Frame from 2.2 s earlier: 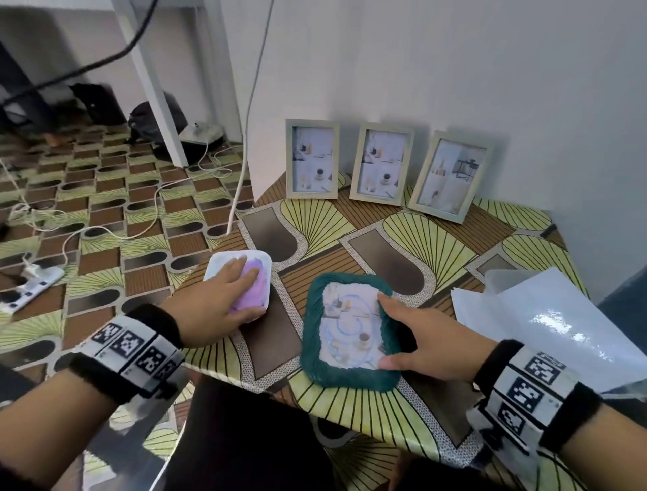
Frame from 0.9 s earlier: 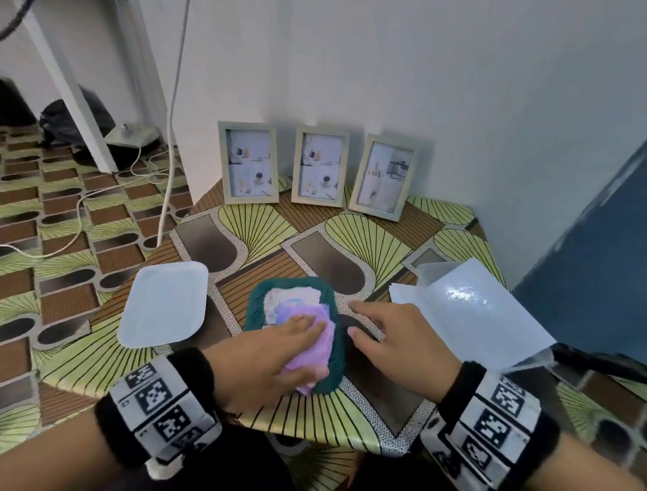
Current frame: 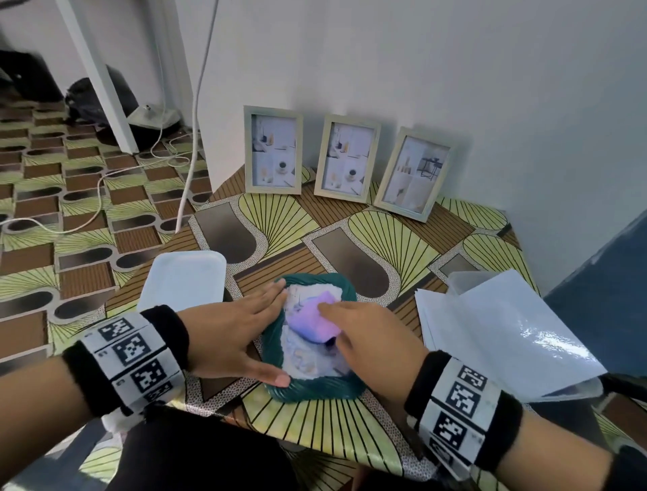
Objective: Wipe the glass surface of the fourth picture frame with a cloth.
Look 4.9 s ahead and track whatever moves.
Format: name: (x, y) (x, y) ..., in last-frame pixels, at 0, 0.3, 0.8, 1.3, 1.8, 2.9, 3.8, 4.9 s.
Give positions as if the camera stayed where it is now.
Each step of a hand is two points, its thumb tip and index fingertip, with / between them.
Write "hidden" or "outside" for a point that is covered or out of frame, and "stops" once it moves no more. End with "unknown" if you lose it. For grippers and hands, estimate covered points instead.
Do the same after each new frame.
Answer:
purple cloth: (313, 318) (315, 293) (304, 293) (299, 340) (330, 357) (299, 327) (323, 288) (338, 315)
right hand: (342, 332)/(322, 312) (326, 320)/(315, 289) (299, 333)/(286, 297) (330, 367)/(274, 347) (376, 381)/(312, 366) (323, 367)/(271, 327) (338, 322)/(310, 282) (365, 341)/(323, 306)

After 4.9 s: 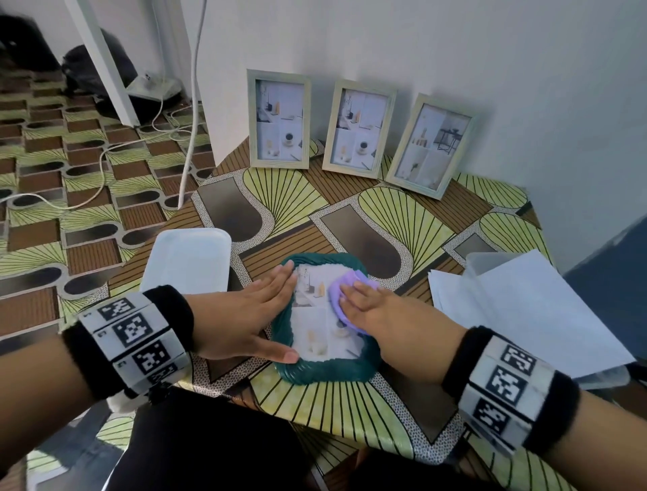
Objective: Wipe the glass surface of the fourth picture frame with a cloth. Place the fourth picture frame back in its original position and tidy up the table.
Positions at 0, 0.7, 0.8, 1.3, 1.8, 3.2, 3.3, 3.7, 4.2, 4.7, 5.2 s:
purple cloth: (349, 297) (317, 328) (326, 334) (339, 290) (336, 280) (204, 231) (193, 260) (197, 267) (177, 267) (177, 267) hidden
green woven-edge picture frame: (326, 318) (324, 316) (324, 317) (328, 318) (331, 318) (324, 320) (322, 319) (323, 317) (324, 318) (370, 284) (428, 248)
left hand: (301, 356)/(299, 271) (301, 354)/(297, 270) (301, 355)/(298, 271) (301, 359)/(302, 271) (303, 350)/(308, 258) (197, 241)/(224, 221) (188, 274)/(214, 244) (227, 289)/(230, 227) (304, 335)/(283, 296) (305, 276)/(312, 241) (350, 218)/(361, 215)
right hand: (377, 324)/(333, 287) (348, 359)/(291, 328) (359, 362)/(301, 344) (358, 315)/(320, 284) (336, 296)/(325, 257) (350, 326)/(338, 303) (343, 334)/(339, 293) (367, 315)/(364, 285) (355, 321)/(355, 285) (413, 269)/(406, 242) (468, 239)/(449, 234)

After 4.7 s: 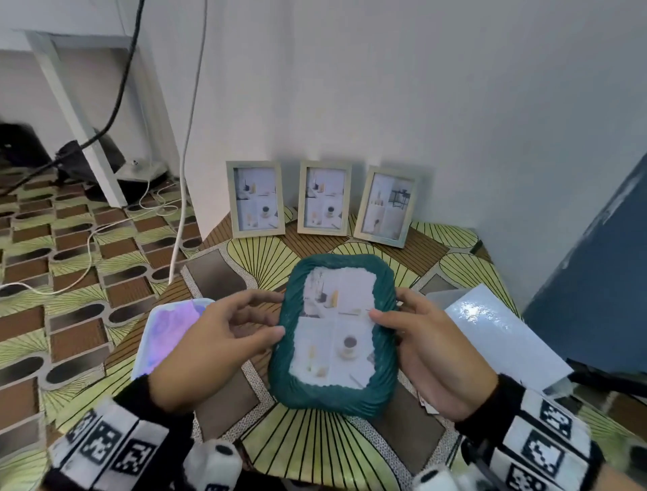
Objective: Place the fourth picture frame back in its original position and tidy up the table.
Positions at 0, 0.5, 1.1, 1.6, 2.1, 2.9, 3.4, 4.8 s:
green woven-edge picture frame: (336, 333) (374, 297) (445, 230) (481, 197) (468, 214) (467, 216) (473, 217) (473, 217)
small stack of white paper sheets: (422, 342) (422, 342) (422, 342) (422, 342) (422, 342) (422, 342) (422, 342) (405, 333)
left hand: (282, 333)/(286, 302) (312, 281)/(324, 276) (395, 225)/(409, 176) (436, 200)/(450, 159) (442, 227)/(442, 193) (439, 223)/(447, 193) (433, 267)/(438, 248) (369, 323)/(379, 292)
right hand: (371, 315)/(364, 293) (409, 285)/(394, 283) (501, 205)/(482, 197) (517, 195)/(513, 178) (496, 216)/(490, 199) (499, 217)/(499, 218) (515, 266)/(509, 258) (536, 348)/(519, 328)

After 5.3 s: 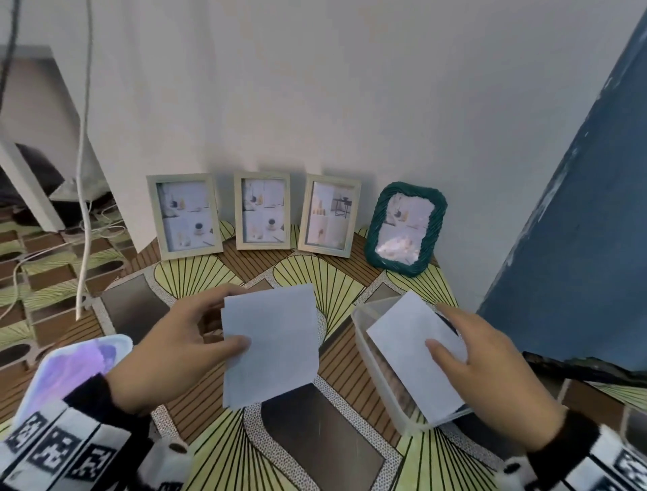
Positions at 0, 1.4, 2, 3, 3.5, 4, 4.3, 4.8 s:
small stack of white paper sheets: (271, 344) (260, 352) (270, 361) (399, 262) (439, 325) (428, 355) (414, 356) (388, 382)
large glossy white sheet: (423, 354) (422, 368) (422, 368) (422, 368) (422, 368) hidden hidden hidden
left hand: (250, 341)/(262, 308) (247, 342)/(243, 300) (260, 348)/(236, 291) (346, 313)/(327, 274) (381, 354)/(358, 299) (381, 352)/(357, 301) (381, 353)/(356, 302) (340, 300)/(332, 269)
right hand: (426, 335)/(419, 302) (290, 346)/(276, 311) (304, 354)/(288, 313) (446, 255)/(432, 227) (464, 305)/(446, 282) (454, 325)/(442, 313) (434, 351)/(427, 300) (403, 312)/(398, 276)

